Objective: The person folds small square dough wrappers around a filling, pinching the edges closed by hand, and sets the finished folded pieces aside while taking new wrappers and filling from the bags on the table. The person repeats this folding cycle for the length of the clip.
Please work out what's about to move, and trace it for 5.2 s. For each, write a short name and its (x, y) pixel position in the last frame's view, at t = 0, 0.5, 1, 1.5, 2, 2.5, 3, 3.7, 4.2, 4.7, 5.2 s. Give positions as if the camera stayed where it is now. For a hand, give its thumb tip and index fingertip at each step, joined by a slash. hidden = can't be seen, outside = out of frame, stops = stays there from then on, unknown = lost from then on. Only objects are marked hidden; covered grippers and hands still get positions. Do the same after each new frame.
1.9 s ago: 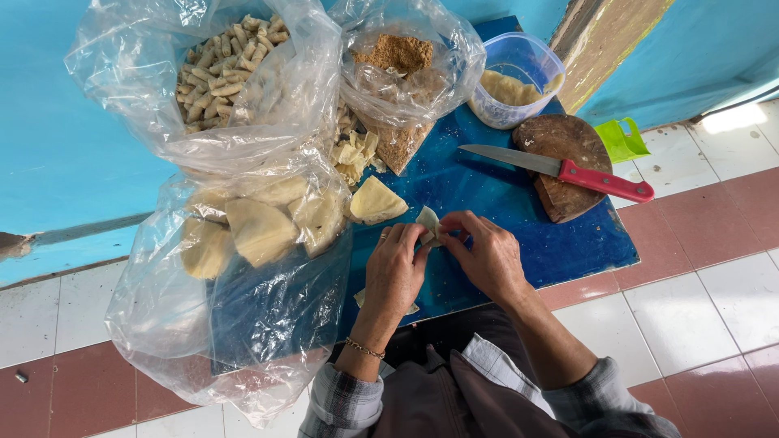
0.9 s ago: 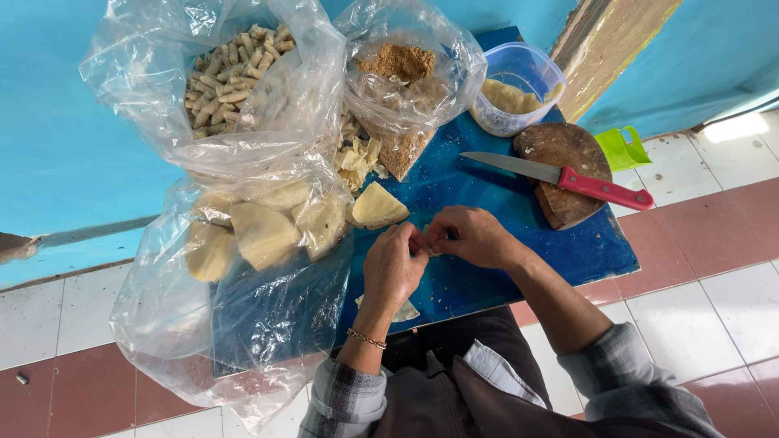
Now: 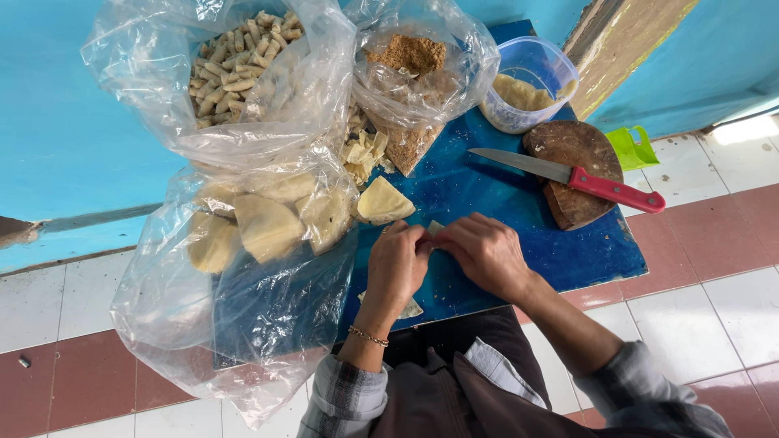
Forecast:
dough wrapper (small roll): (432, 232) (432, 231) (435, 243) (437, 243) (436, 242) (442, 243) (444, 244) (444, 248) (444, 248) (436, 250) (436, 240)
right hand: (439, 247)/(439, 235) (438, 242)/(437, 234) (444, 255)/(444, 245) (444, 260)/(443, 242) (454, 255)/(440, 241) (505, 124)/(511, 107) (509, 124)/(508, 104) (474, 241)/(438, 236) (482, 241)/(444, 237) (448, 261)/(446, 245) (447, 250)/(445, 238)

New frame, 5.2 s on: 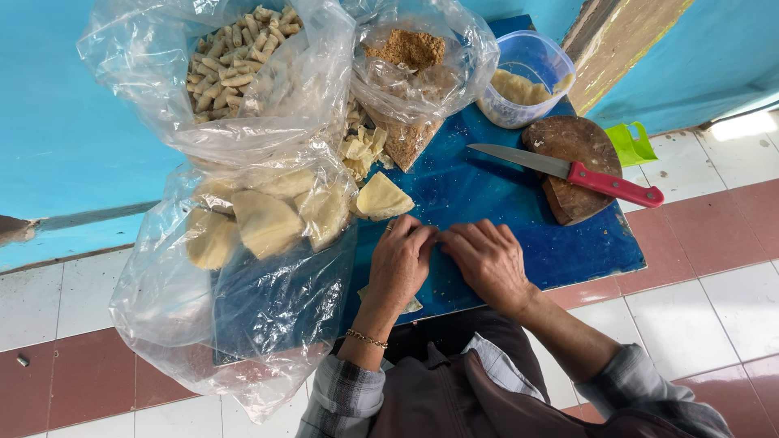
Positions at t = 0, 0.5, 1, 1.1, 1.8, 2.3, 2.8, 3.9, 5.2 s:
dough wrapper (small roll): (436, 236) (425, 241) (243, 23) hidden hidden hidden hidden hidden hidden
fan-shaped dough wrapper: (411, 304) (411, 304) (403, 292) (403, 293) (327, 287) (363, 285) (375, 278) (389, 278) (390, 267)
left hand: (432, 242)/(433, 227) (415, 247)/(411, 244) (388, 281)/(382, 278) (386, 279)/(381, 277) (322, 296)/(306, 282) (353, 288)/(344, 271) (372, 276)/(365, 260) (386, 276)/(385, 262) (384, 264)/(384, 253)
right hand: (446, 246)/(444, 234) (431, 244)/(426, 228) (313, 87)/(274, 50) (378, 144)/(359, 113) (396, 341)/(379, 270) (396, 308)/(396, 231) (391, 241)/(402, 183) (438, 185)/(469, 130) (453, 297)/(431, 237)

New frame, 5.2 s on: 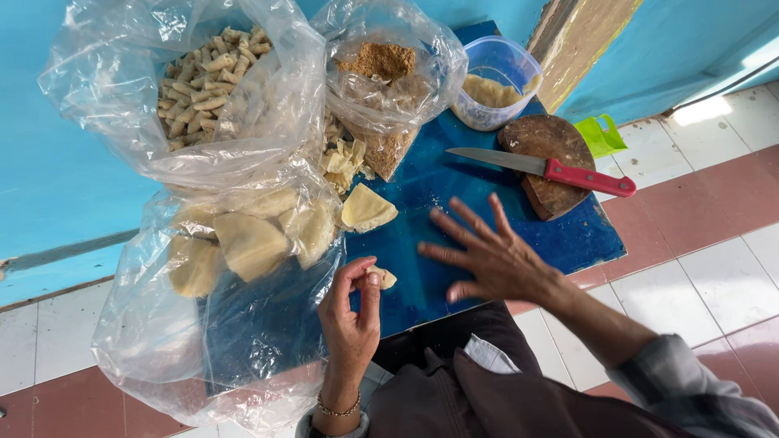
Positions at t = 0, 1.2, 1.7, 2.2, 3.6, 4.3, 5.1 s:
fan-shaped dough wrapper: (381, 277) (438, 247) (448, 250) (436, 259) stops
left hand: (375, 276)/(375, 264) (431, 243)/(431, 229) (429, 260)/(434, 217) (410, 264)/(408, 243) (415, 267)/(420, 255) stops
right hand: (446, 301)/(419, 244) (457, 200)/(443, 194) (454, 225)/(433, 218) (448, 240)/(434, 224) (496, 135)/(482, 114) (470, 243)/(436, 243) (452, 231)/(454, 193)

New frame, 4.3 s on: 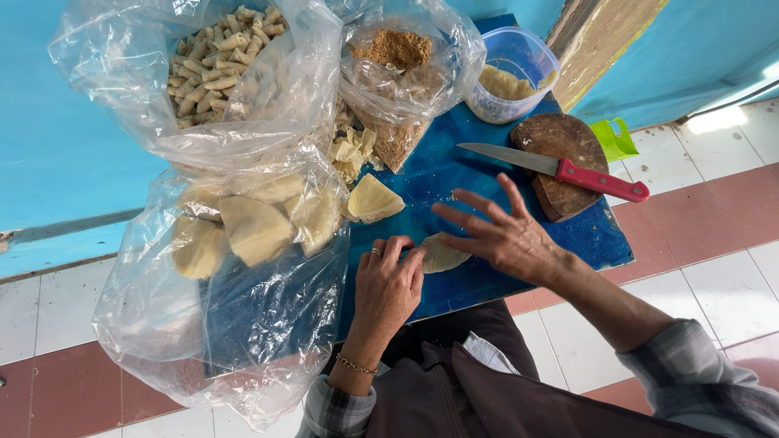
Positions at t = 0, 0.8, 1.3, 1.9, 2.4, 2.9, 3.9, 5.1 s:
left hand: (419, 261)/(423, 247) (419, 262)/(424, 247) (418, 261)/(422, 247) (418, 261)/(422, 248) (422, 263)/(426, 253) (419, 265)/(425, 254) (419, 265)/(426, 252) (416, 271)/(413, 264)
right hand: (475, 241)/(440, 238) (457, 227)/(461, 189) (456, 252)/(450, 216) (458, 318)/(450, 268) (445, 232)/(444, 195) (462, 261)/(457, 223) (435, 253)/(432, 208) (478, 179)/(471, 170)

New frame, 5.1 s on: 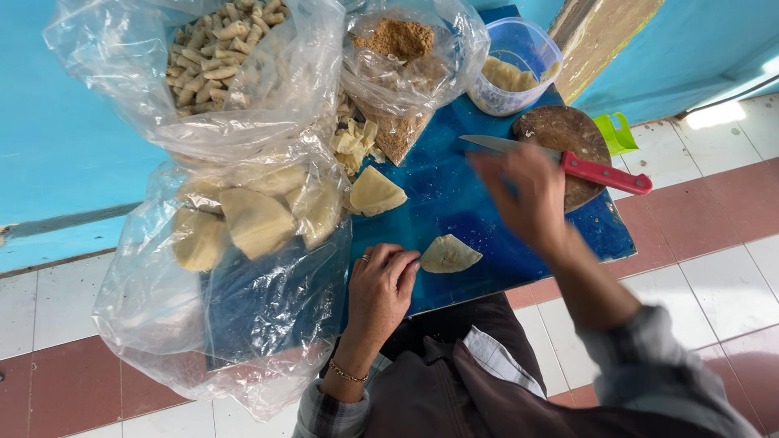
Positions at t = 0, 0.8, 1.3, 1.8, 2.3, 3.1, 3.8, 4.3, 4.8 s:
small translucent plastic spoon: hidden hidden hidden hidden (408, 41) (468, 238) (467, 254) (453, 109) (429, 88)
right hand: (480, 171)/(473, 163) (422, 75)/(425, 68) (390, 70)/(398, 64) (413, 64)/(403, 67) (434, 54)/(419, 50) (502, 258)/(491, 251) (498, 244)/(489, 244) (482, 114)/(472, 112) (404, 45)/(402, 53)

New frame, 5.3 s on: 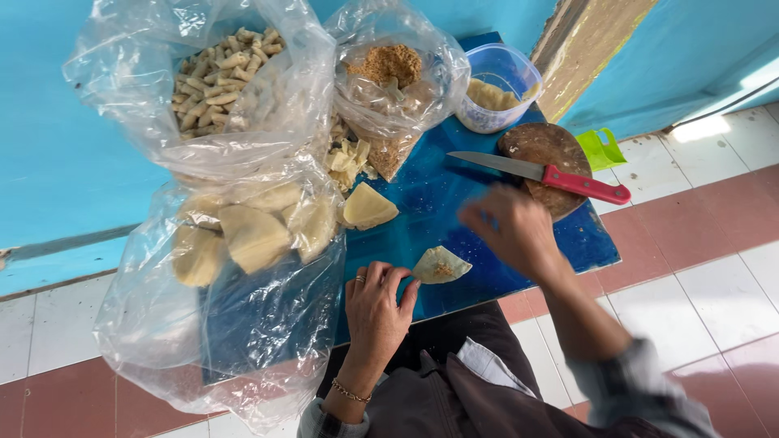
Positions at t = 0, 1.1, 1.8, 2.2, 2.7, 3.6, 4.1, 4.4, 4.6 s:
left hand: (416, 281)/(406, 277) (435, 287)/(434, 271) (431, 263)/(426, 259) (427, 268)/(424, 263) (431, 257)/(424, 255) (428, 257)/(422, 260) (431, 267)/(429, 260) stops
right hand: (462, 216)/(464, 205) (450, 290)/(446, 267) (442, 267)/(442, 258) (440, 267)/(438, 258) (440, 268)/(439, 258) (439, 272)/(439, 260) (437, 261)/(437, 255) (438, 268)/(436, 256) (439, 262)/(440, 255)

